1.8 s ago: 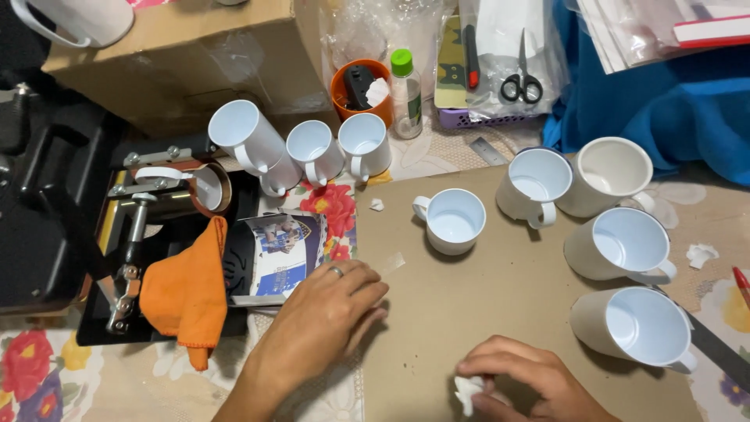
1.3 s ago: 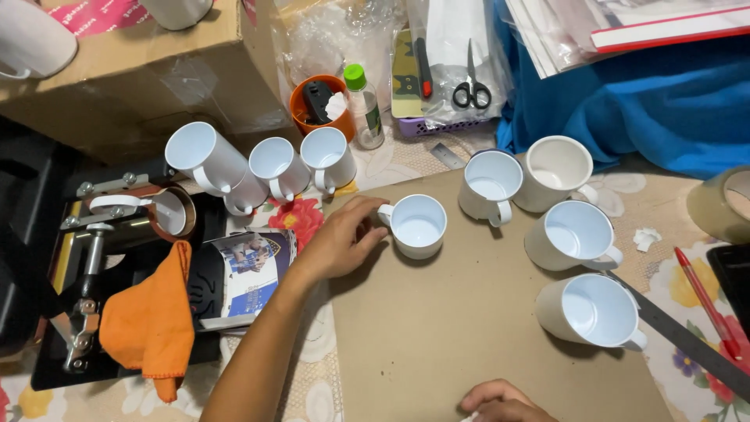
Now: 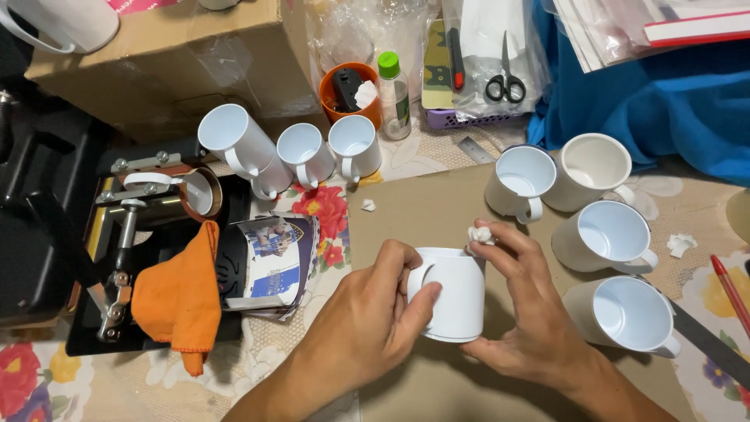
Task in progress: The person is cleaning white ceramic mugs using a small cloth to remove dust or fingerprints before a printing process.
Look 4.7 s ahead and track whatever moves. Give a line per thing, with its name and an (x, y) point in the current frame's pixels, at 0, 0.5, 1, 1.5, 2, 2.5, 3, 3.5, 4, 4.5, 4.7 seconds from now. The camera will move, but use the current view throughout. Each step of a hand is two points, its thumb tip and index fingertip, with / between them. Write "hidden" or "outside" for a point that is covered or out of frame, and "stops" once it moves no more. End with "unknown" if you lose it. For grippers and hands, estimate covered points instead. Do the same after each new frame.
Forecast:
white mug: (449, 295) (462, 313) (456, 305) (448, 298) (453, 307) (452, 313) (452, 317) (448, 332) (453, 338) (446, 325) (446, 323)
small white cleaning wad: (479, 236) (507, 251) (526, 309) (483, 302) (485, 292) (480, 293) (486, 301) (491, 306) (489, 314) (478, 323) (482, 321)
left hand: (438, 300)/(417, 273) (461, 388)/(438, 250) (468, 354)/(431, 260) (466, 339)/(434, 262) (468, 338)/(440, 271) (468, 339)/(444, 278) (469, 341)/(445, 278) (466, 365)/(442, 287) (472, 374)/(447, 288) (459, 371)/(442, 278) (449, 354)/(441, 278)
right hand: (453, 330)/(474, 245) (465, 366)/(501, 262) (511, 325)/(528, 316) (498, 315)/(483, 288) (488, 314)/(483, 291) (487, 324)/(477, 304) (497, 327)/(495, 323) (503, 335)/(495, 333) (495, 342)/(495, 339) (485, 347)/(489, 339) (488, 346)/(488, 346)

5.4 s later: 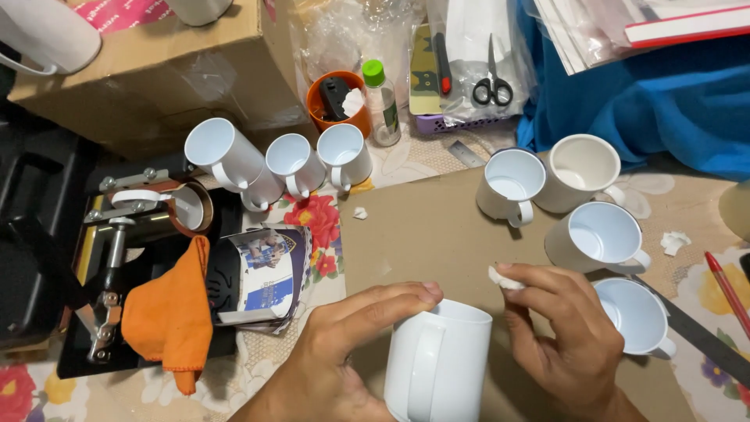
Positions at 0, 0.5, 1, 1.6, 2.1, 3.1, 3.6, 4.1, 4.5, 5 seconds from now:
white mug: (439, 361) (446, 338) (450, 343) (453, 326) (459, 320) (475, 318) (481, 321) (487, 322) (485, 325) (479, 326)
small white cleaning wad: (504, 279) (484, 273) (437, 272) (429, 324) (444, 304) (463, 310) (471, 309) (481, 316) (488, 323) (472, 315)
left hand: outside/(430, 297) (433, 405)/(437, 276) (423, 317)/(428, 253) (421, 333)/(416, 331) (439, 328)/(446, 323) (461, 329)/(466, 322) (470, 323)/(468, 317) (477, 333)/(481, 328) (488, 344)/(489, 331) (474, 339)/(472, 325)
right hand: (508, 292)/(510, 294) outside/(503, 276) (438, 411)/(444, 274) (435, 387)/(439, 270) (441, 359)/(451, 286) (440, 355)/(462, 299) (450, 345)/(474, 308) (452, 349)/(485, 307) (462, 347)/(482, 309) (450, 349)/(476, 311)

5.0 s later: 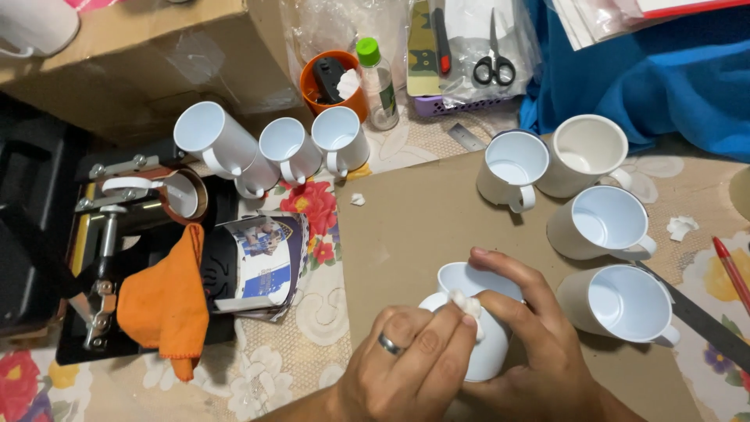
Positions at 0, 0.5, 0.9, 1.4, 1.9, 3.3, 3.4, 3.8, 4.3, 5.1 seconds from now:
white mug: (476, 319) (468, 319) (464, 353) (479, 333) (489, 309) (441, 286) (442, 285) (439, 289) (446, 296) (446, 296)
small white cleaning wad: (468, 309) (482, 371) (438, 292) (437, 295) (446, 320) (430, 291) (413, 273) hidden hidden hidden
left hand: (470, 333)/(467, 319) (463, 373)/(475, 367) (410, 313)/(441, 306) (421, 322)/(432, 313) (441, 337)/(451, 337) (410, 300)/(425, 295) (412, 302)/(418, 294) (420, 309)/(426, 325) (423, 301)/(423, 308) (422, 301)/(427, 301)
right hand: (446, 342)/(472, 304) (460, 346)/(463, 305) (456, 418)/(460, 298) (553, 355)/(475, 264) (523, 340)/(522, 248) (419, 327)/(431, 249) (418, 328)/(435, 248) (423, 331)/(430, 255) (427, 342)/(437, 256) (426, 337)/(435, 256)

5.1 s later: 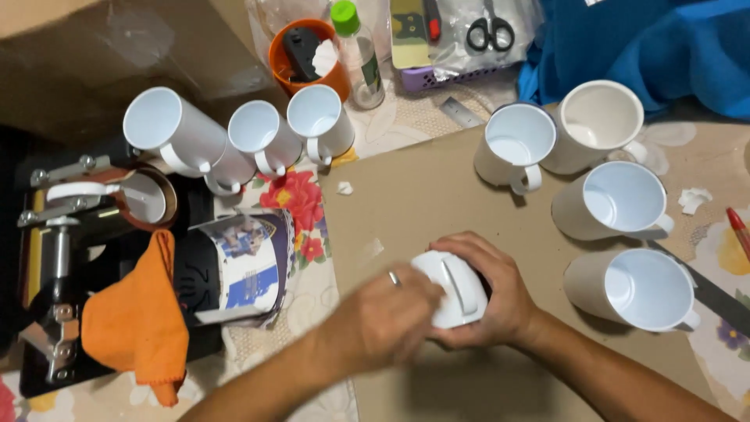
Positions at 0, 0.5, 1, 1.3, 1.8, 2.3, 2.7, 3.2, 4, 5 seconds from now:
white mug: (449, 288) (450, 273) (448, 281) (450, 276) (447, 289) (453, 296) (460, 288) (464, 292) (455, 297) (453, 297)
small white cleaning wad: hidden (439, 278) hidden hidden hidden (387, 277) (380, 241) (430, 273) (447, 283) hidden
left hand: (424, 301)/(430, 298) (431, 318)/(437, 318) (425, 307)/(433, 304) (427, 314)/(436, 314) (430, 301)/(434, 304) (373, 282)/(375, 279) (371, 252)/(368, 224) (415, 286)/(442, 279) (439, 308)/(447, 298) (441, 314)/(441, 322)
right hand: (429, 334)/(436, 246) (433, 332)/(438, 232) (430, 334)/(439, 232) (438, 330)/(441, 231) (432, 333)/(442, 233) (433, 339)/(448, 232) (447, 347)/(463, 229) (449, 358)/(464, 229) (475, 333)/(437, 249) (464, 313)/(440, 244)

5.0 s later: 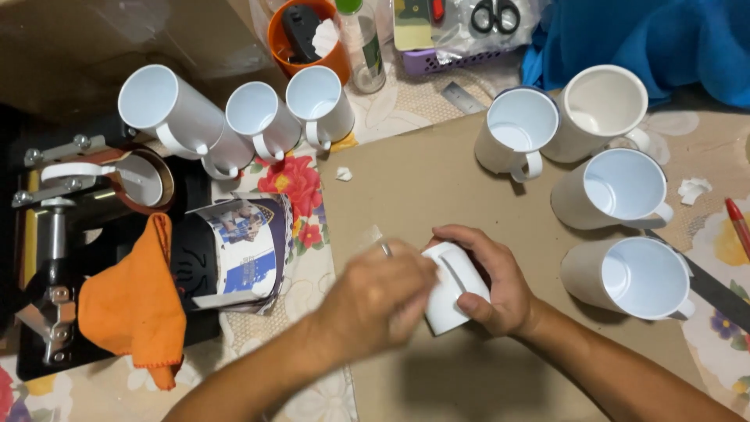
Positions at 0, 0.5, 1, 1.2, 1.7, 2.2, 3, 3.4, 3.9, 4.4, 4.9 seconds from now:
small white cleaning wad: hidden hidden hidden hidden (395, 275) (454, 286) hidden hidden hidden hidden hidden
left hand: (440, 304)/(439, 312) (441, 299)/(446, 304) (434, 284)/(432, 290) (435, 292)/(441, 294) (387, 282)/(382, 277) (429, 284)/(448, 277) (438, 296)/(431, 296) (445, 306)/(441, 305) (435, 296)/(430, 294) (444, 305)/(439, 297) (443, 310)/(446, 311)
right hand: (462, 303)/(439, 235) (462, 302)/(445, 231) (460, 300)/(445, 230) (457, 299)/(444, 231) (489, 284)/(457, 222) (486, 292)/(454, 225) (465, 294)/(445, 227) (460, 293)/(443, 228) (459, 294)/(442, 227) (460, 298)/(443, 231) (459, 299)/(442, 236)

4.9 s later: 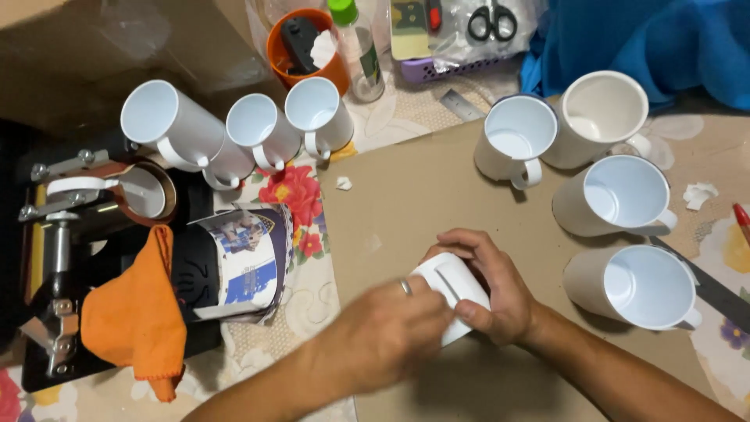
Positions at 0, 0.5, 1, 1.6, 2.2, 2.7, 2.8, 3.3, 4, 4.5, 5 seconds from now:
small white cleaning wad: hidden (417, 257) (416, 257) (435, 268) (444, 292) (429, 276) (420, 271) (367, 243) hidden hidden hidden
left hand: (441, 314)/(444, 315) (403, 262)/(406, 254) (408, 269)/(404, 255) (436, 302)/(442, 286) (435, 299)/(434, 294) (437, 327)/(444, 305) (440, 332)/(448, 312) (367, 263)/(366, 256) (465, 320)/(452, 335) (447, 316)/(448, 324) (449, 326)/(456, 327)
right hand: (457, 303)/(442, 238) (476, 297)/(450, 231) (505, 314)/(455, 242) (459, 330)/(445, 248) (463, 325)/(447, 253) (474, 331)/(449, 254) (472, 332)/(446, 253) (493, 327)/(453, 252) (497, 329)/(443, 256) (480, 317)/(439, 257) (480, 307)/(442, 253)

